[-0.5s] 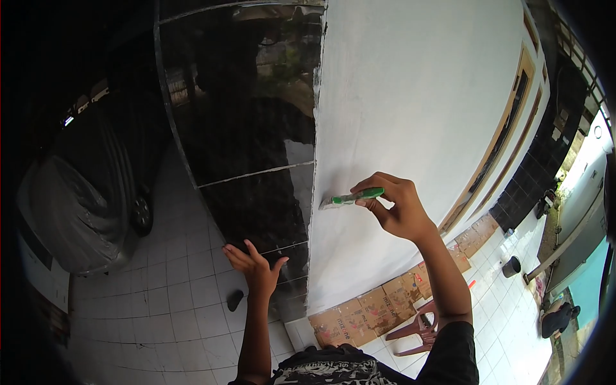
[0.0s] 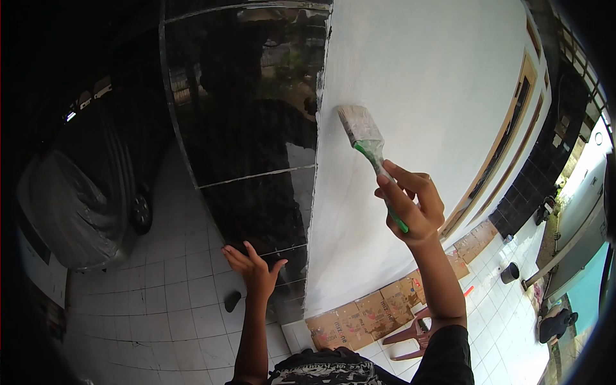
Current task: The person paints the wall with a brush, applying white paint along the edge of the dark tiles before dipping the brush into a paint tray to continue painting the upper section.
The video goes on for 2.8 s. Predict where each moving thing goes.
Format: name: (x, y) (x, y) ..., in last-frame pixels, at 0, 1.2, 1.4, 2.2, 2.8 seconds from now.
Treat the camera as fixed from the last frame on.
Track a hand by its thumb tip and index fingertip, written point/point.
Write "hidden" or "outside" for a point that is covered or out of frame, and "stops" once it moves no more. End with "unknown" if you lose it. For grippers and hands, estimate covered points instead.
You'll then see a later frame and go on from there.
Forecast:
paintbrush with green handle: (372, 154) (363, 169) (375, 154) (371, 189) (335, 269)
right hand: (377, 184)/(380, 180) (380, 187)/(380, 176) (381, 183)/(389, 175) (372, 215)/(373, 216) (346, 285)/(339, 282)

